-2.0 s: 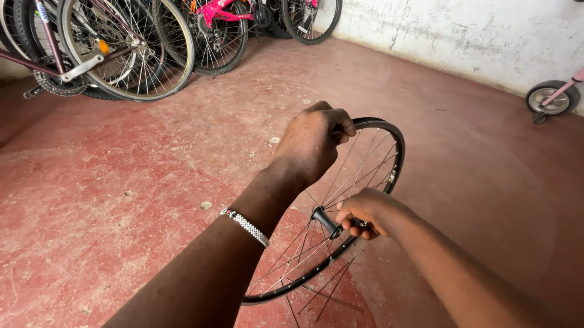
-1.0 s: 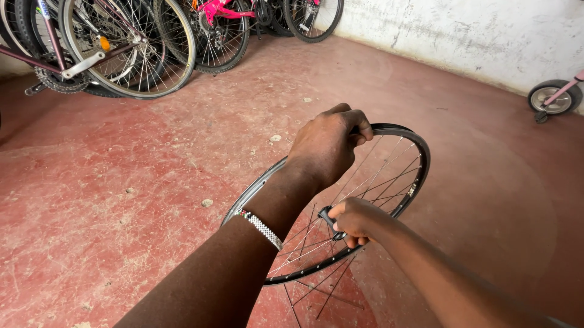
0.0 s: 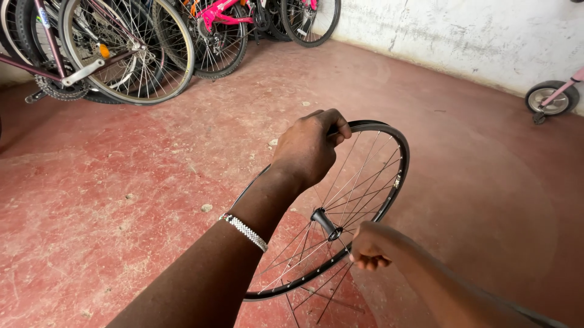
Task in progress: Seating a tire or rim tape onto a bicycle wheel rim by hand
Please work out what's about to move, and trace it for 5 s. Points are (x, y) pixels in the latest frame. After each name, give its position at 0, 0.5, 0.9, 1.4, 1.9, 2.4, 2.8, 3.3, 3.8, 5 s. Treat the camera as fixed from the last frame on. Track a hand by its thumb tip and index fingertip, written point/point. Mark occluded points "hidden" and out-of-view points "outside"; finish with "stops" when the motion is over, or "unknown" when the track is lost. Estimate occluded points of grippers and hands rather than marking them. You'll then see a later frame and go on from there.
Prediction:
black tireless bicycle wheel: (320, 217) (321, 218) (320, 219) (319, 218) (319, 215) (327, 208) (328, 214) (328, 225) (331, 224) (328, 231)
small round spoke wrench: hidden hidden hidden (395, 282) (382, 238) (365, 177) (368, 189) (361, 187) (376, 182) (357, 173)
thin metal spoke: (336, 236) (348, 247) (373, 273) hidden hidden hidden hidden hidden hidden hidden
left hand: (330, 142)/(343, 143) (330, 143)/(343, 142) (325, 142)/(338, 143) (333, 139)/(338, 140) (332, 134)/(338, 125) (333, 136)/(347, 127) (321, 156)/(340, 136) (334, 156)/(351, 141) (338, 158)/(356, 144) (343, 164)/(358, 149)
right hand: (355, 263)/(357, 265) (364, 273)/(366, 277) (400, 305)/(406, 305) (368, 287)/(388, 300) (342, 207)/(338, 195) (366, 163)/(355, 165) (372, 189)/(363, 183) (368, 191)/(362, 180) (382, 182)/(370, 171) (357, 184)/(359, 169)

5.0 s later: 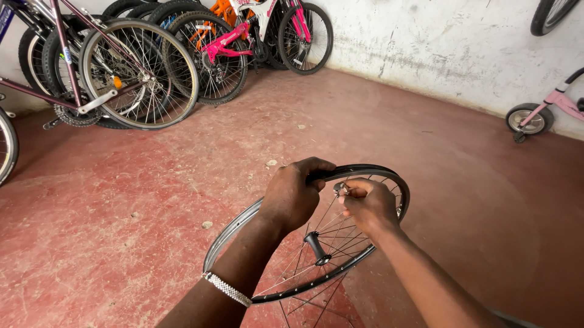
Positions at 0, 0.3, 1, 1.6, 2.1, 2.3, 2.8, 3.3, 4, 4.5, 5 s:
small round spoke wrench: (340, 190) (337, 187) (340, 181) (334, 188) (326, 189) (327, 188) (337, 190) (338, 195) (340, 191) (341, 188) (335, 188)
left hand: (323, 184)/(335, 172) (318, 183)/(333, 171) (312, 179)/(328, 168) (321, 191)/(326, 172) (321, 194)/(322, 179) (316, 195)/(315, 181) (336, 201)/(340, 168) (323, 195)/(327, 178) (335, 199)/(340, 177) (325, 196)/(324, 182) (322, 194)/(317, 182)
right hand: (341, 200)/(342, 186) (338, 193)/(341, 182) (348, 183)/(338, 176) (336, 186)/(336, 182) (330, 183)/(330, 190) (334, 178)/(326, 185) (334, 182)/(337, 190) (340, 187)/(337, 184) (335, 187)/(342, 188) (346, 183)/(337, 186) (338, 178)/(331, 183)

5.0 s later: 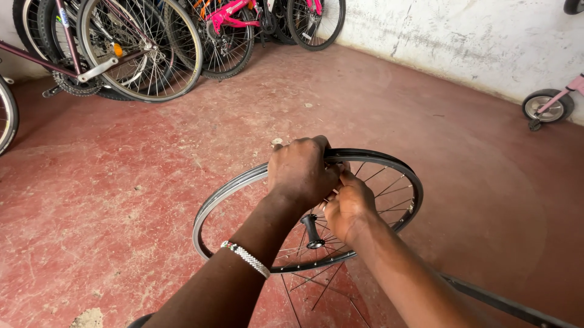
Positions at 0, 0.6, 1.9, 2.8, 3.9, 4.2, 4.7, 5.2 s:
left hand: (327, 174)/(323, 162) (338, 173)/(340, 157) (330, 175)/(331, 164) (323, 170)/(332, 158) (322, 169)/(326, 157) (325, 167)/(324, 157) stops
right hand: (343, 160)/(336, 165) (339, 173)/(338, 175) (341, 167)/(344, 166) (343, 165)/(341, 162) (336, 168)/(328, 160) (331, 172)/(326, 159) (327, 175)/(322, 159) (326, 169)/(324, 164)

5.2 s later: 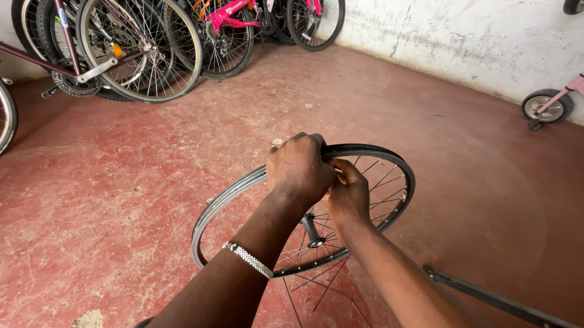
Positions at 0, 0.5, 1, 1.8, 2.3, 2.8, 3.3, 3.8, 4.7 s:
right hand: (328, 170)/(325, 164) (330, 167)/(327, 165) (329, 169)/(324, 167) (341, 159)/(336, 153) (338, 160)/(336, 155) (334, 159)/(329, 157) (341, 158)/(329, 155) (338, 157)/(333, 151) (336, 162)/(331, 156)

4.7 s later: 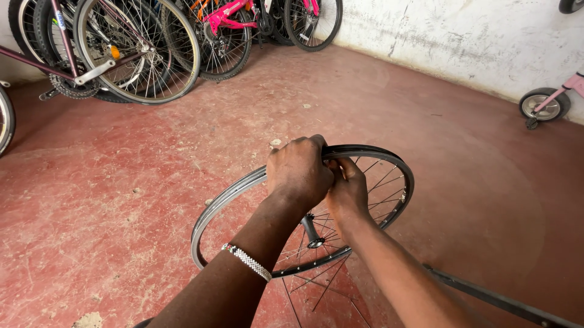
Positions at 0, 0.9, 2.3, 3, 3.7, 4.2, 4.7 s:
small round spoke wrench: (336, 168) (334, 168) (335, 169) (335, 170) (340, 171) (342, 168) (333, 179)
left hand: (317, 167)/(320, 162) (317, 168)/(321, 163) (319, 174)/(322, 164) (325, 173)/(326, 165) (323, 172)/(335, 161) (330, 171)/(333, 159) (318, 168)/(327, 161)
right hand: (333, 162)/(328, 156) (331, 166)/(324, 157) (333, 170)/(323, 163) (338, 170)/(329, 163) (341, 172)/(334, 166) (330, 182)/(339, 172) (329, 189)/(323, 177)

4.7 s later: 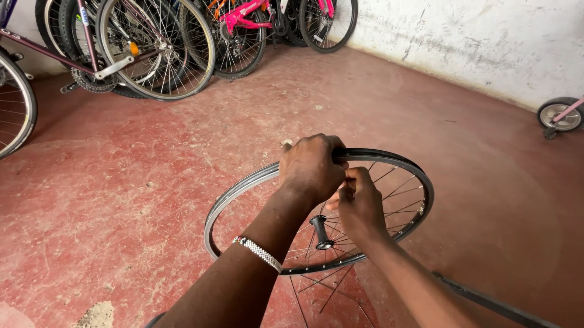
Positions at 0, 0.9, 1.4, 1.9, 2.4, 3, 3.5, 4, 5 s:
black tireless bicycle wheel: (320, 221) (327, 224) (327, 225) (330, 227) (331, 228) (331, 228) (330, 227) stops
small round spoke wrench: (348, 180) (353, 183) (358, 183) (363, 183) (363, 182) (361, 183) hidden hidden hidden
left hand: (335, 169)/(343, 162) (341, 175)/(352, 153) (349, 178)/(349, 168) (352, 187)/(364, 168) (345, 183)/(355, 167) (347, 188)/(359, 169) (354, 178)/(357, 173) (355, 176)/(352, 169) (350, 177)/(352, 170)
right hand: (343, 190)/(338, 178) (351, 173)/(353, 171) (364, 170)/(365, 171) (369, 168)/(364, 177) (369, 170)/(361, 172) (373, 177)/(368, 175) (366, 177)/(365, 175) (361, 180)/(363, 180) (357, 183)/(365, 185)

